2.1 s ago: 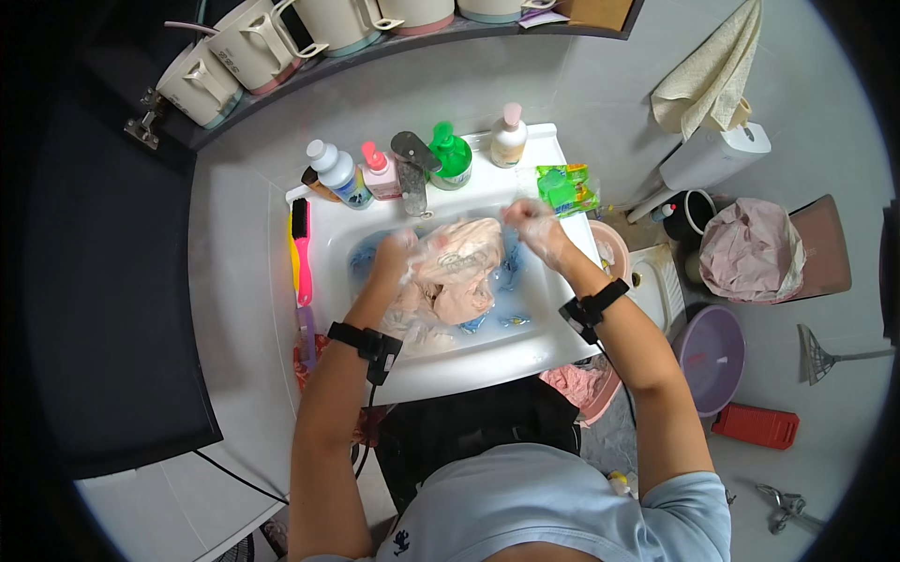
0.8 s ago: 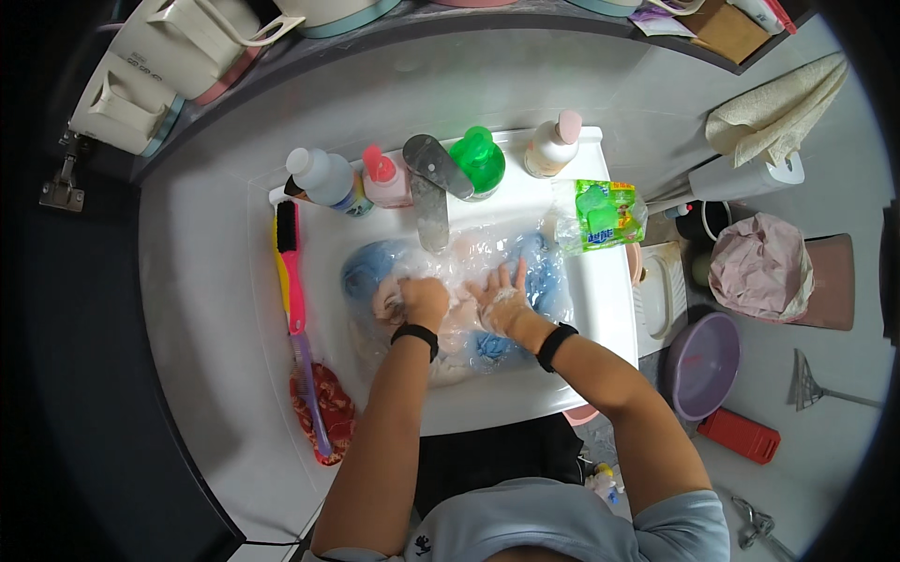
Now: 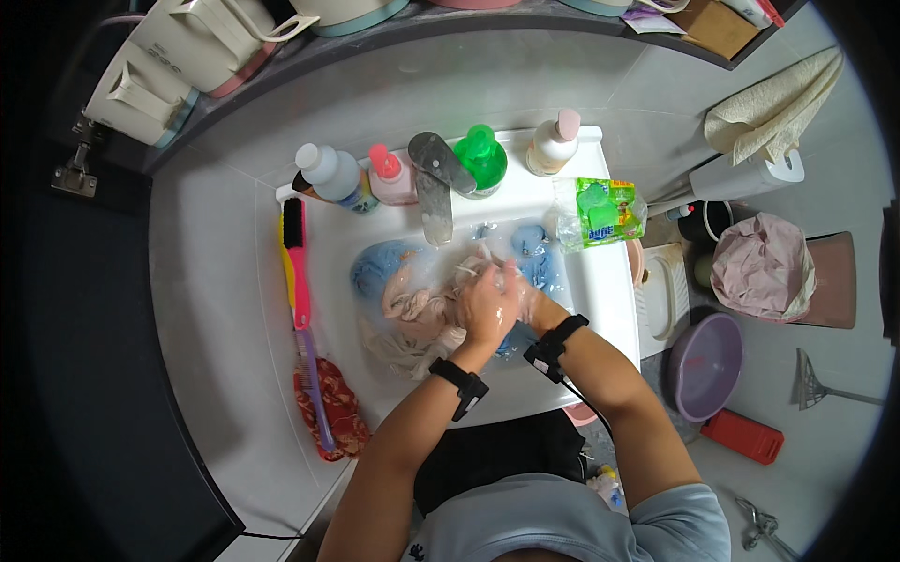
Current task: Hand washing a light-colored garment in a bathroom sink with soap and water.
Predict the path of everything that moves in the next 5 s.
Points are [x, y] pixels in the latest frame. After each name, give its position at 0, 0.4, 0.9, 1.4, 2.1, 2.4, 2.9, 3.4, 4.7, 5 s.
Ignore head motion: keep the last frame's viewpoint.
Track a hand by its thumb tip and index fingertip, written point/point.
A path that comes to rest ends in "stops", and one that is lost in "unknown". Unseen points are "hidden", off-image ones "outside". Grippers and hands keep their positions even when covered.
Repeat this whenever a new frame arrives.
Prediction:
peach printed garment: [447, 295] [464, 294] [465, 295] [477, 278] [472, 283] [472, 295] [465, 290] [478, 291] [472, 291] [468, 306]
left hand: [511, 262]/[495, 271] [435, 249]/[415, 240] [450, 294]/[446, 292] [474, 259]/[458, 250] [449, 266]/[443, 267] [447, 271]/[442, 268] [428, 270]/[423, 268] [460, 301]/[455, 297] [462, 259]/[452, 249] [464, 283]/[461, 282]
right hand: [494, 251]/[467, 262] [490, 253]/[495, 235] [482, 260]/[481, 252] [492, 240]/[477, 247] [489, 254]/[497, 243] [490, 258]/[497, 245] [502, 244]/[510, 240] [503, 281]/[497, 264] [497, 263]/[495, 245] [501, 282]/[495, 255]

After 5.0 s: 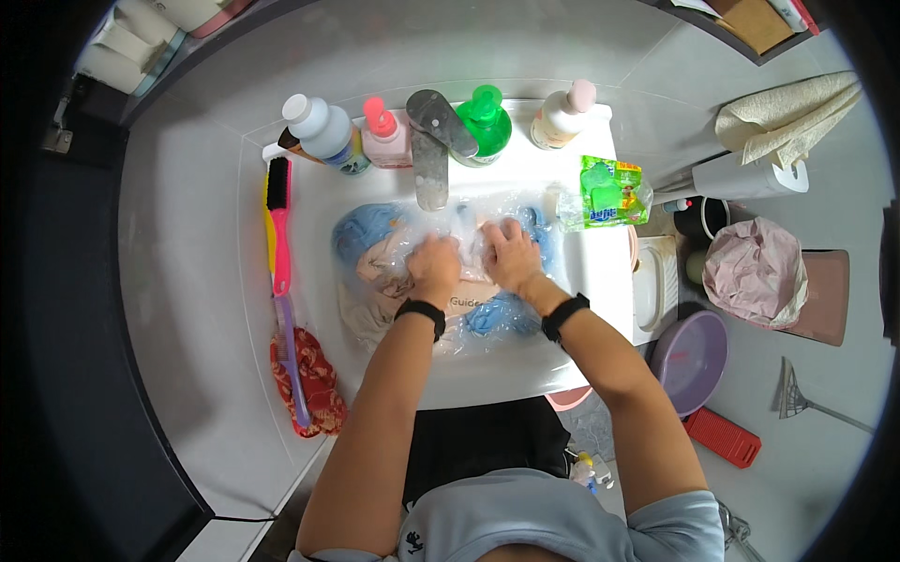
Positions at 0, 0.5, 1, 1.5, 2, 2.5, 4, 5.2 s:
peach printed garment: [457, 281] [471, 263] [447, 266] [504, 285] [486, 297] [455, 298] [483, 268] [497, 292]
left hand: [455, 256]/[452, 255] [459, 215]/[456, 216] [486, 221]/[478, 235] [476, 280]/[488, 259] [391, 247]/[393, 245] [357, 219]/[341, 217] [395, 272]/[392, 277] [363, 271]/[369, 282]
right hand: [494, 257]/[490, 229] [503, 207]/[483, 216] [479, 241]/[461, 248] [555, 238]/[530, 247] [644, 226]/[630, 223] [547, 292]/[565, 259] [588, 262]/[576, 265] [618, 277]/[599, 263]

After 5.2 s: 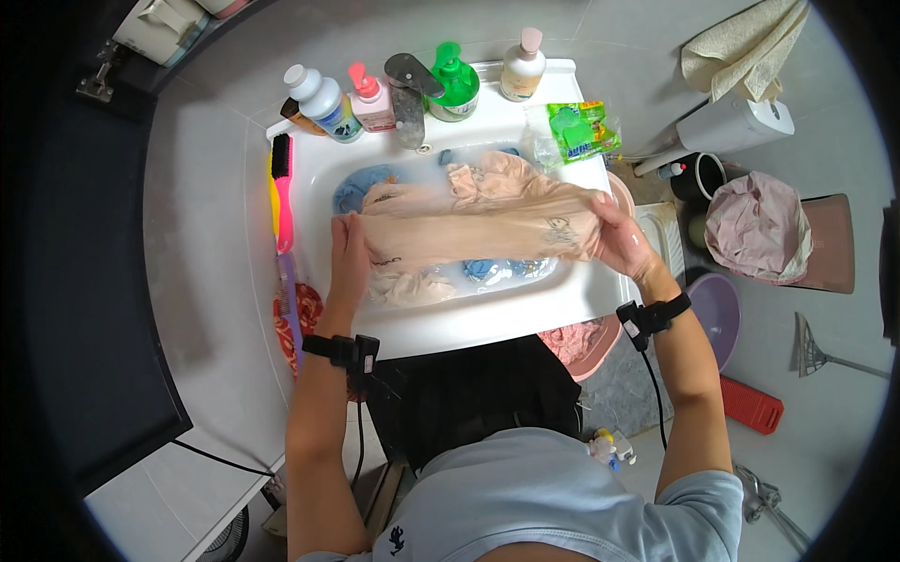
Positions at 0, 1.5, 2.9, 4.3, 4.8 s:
peach printed garment: [478, 222] [478, 243] [492, 228] [491, 232] [462, 255]
green soap bar: [570, 129] [570, 129] [572, 237] [485, 264] hidden
left hand: [355, 216]/[361, 227] [367, 267]/[390, 278] [501, 232]/[507, 207] [497, 272]/[501, 238] unknown
right hand: [593, 199]/[576, 191] [605, 204]/[613, 211] [564, 224]/[561, 221] [518, 255]/[508, 230] [518, 238]/[554, 225]

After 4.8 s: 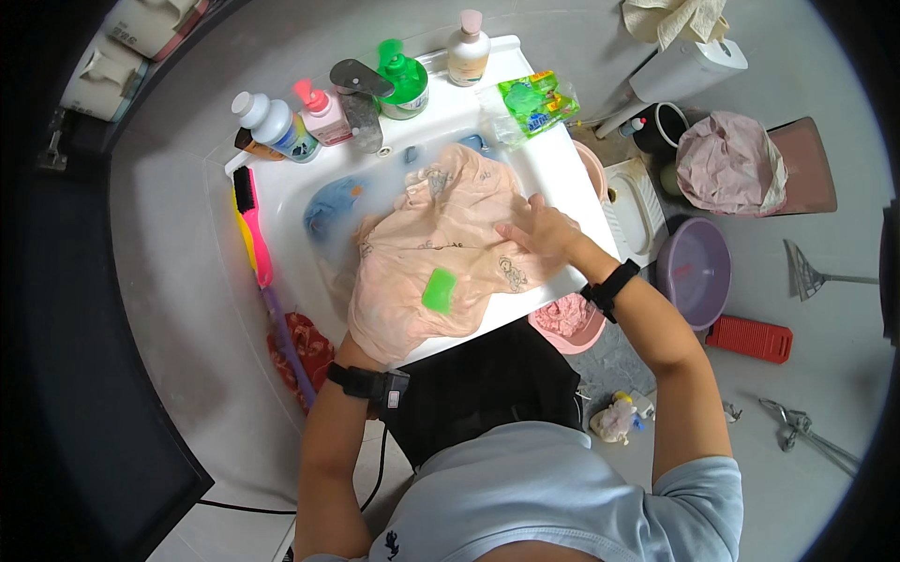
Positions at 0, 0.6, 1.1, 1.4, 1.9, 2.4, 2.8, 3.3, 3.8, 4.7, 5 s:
peach printed garment: [447, 250] [420, 261] [418, 266] [422, 265] [411, 271] [422, 272] [411, 269] [422, 262] [425, 257] [418, 251] [412, 256]
green soap bar: hidden hidden hidden hidden hidden [448, 285] [411, 280] [451, 254] hidden hidden [417, 240]
right hand: [499, 221]/[532, 202] [481, 225]/[504, 246] [495, 228]/[492, 233] [489, 184]/[472, 195] [419, 247]/[429, 239] [455, 196]/[462, 190] [477, 195]/[471, 211] [427, 214]/[448, 236] [442, 206]/[459, 224] [411, 259]/[430, 250] [406, 242]/[417, 225]

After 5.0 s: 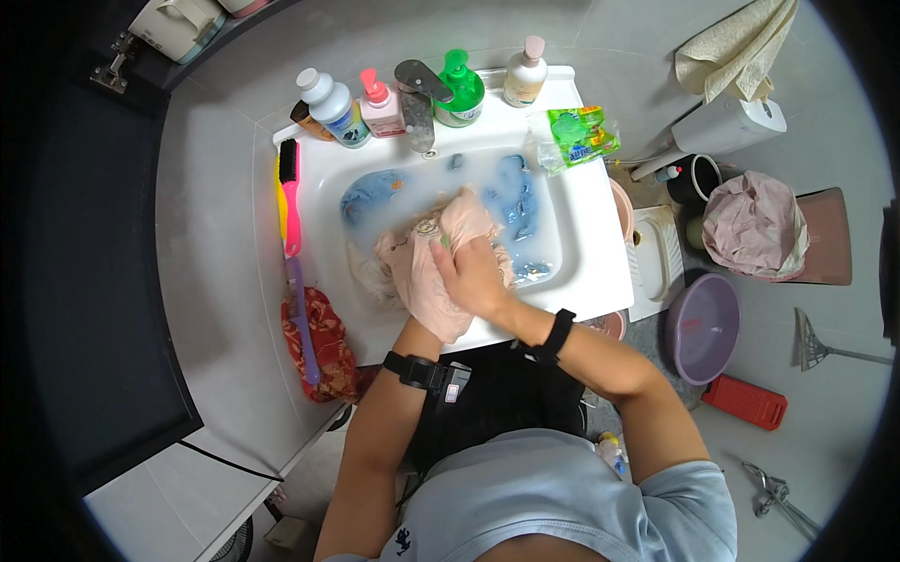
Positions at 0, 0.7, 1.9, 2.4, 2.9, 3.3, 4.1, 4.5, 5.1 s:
peach printed garment: [440, 256] [456, 265] [472, 255] [457, 260] [456, 258] [451, 240] [456, 240] [455, 247] [442, 239]
green soap bar: [446, 243] hidden [523, 271] [523, 249] [523, 227] [523, 209] [473, 252] [445, 272] [432, 258]
left hand: [485, 239]/[465, 205] [495, 255]/[494, 223] [475, 278]/[456, 238] [462, 229]/[494, 220] [454, 233]/[490, 224] [459, 256]/[453, 216] [508, 249]/[491, 202] [463, 250]/[457, 209] [471, 253]/[466, 218]
right hand: [436, 242]/[449, 229] [463, 213]/[466, 203] [521, 262]/[511, 246] [476, 216]/[484, 207] [477, 207]/[474, 204] [508, 196]/[498, 187] [460, 221]/[456, 237] [518, 175]/[507, 189] [513, 181]/[502, 206]

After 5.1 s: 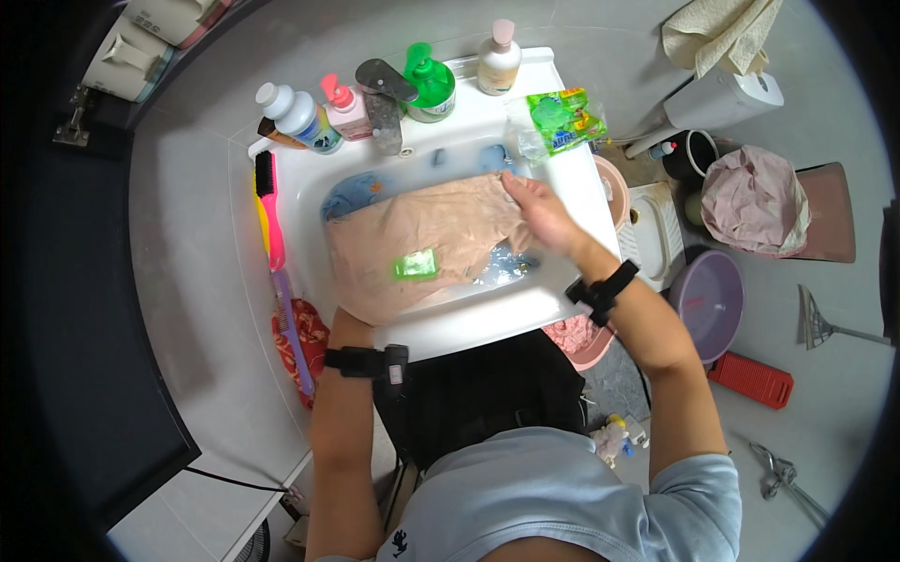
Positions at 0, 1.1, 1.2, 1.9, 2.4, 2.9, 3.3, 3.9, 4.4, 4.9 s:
peach printed garment: [426, 242] [446, 248] [455, 247] [437, 258] [442, 261] [458, 252] [465, 246] [477, 244] [443, 260] [416, 265]
green soap bar: [415, 264] hidden hidden hidden [496, 243] [513, 240] [553, 236] [562, 116] stops
right hand: [499, 176]/[489, 202] [525, 179]/[506, 182] [529, 183]/[511, 184] [460, 239]/[471, 220] [498, 214]/[511, 209] [497, 224]/[499, 220] [540, 223]/[539, 219] [569, 119]/[570, 101] [500, 224]/[484, 204] [490, 217]/[492, 209]

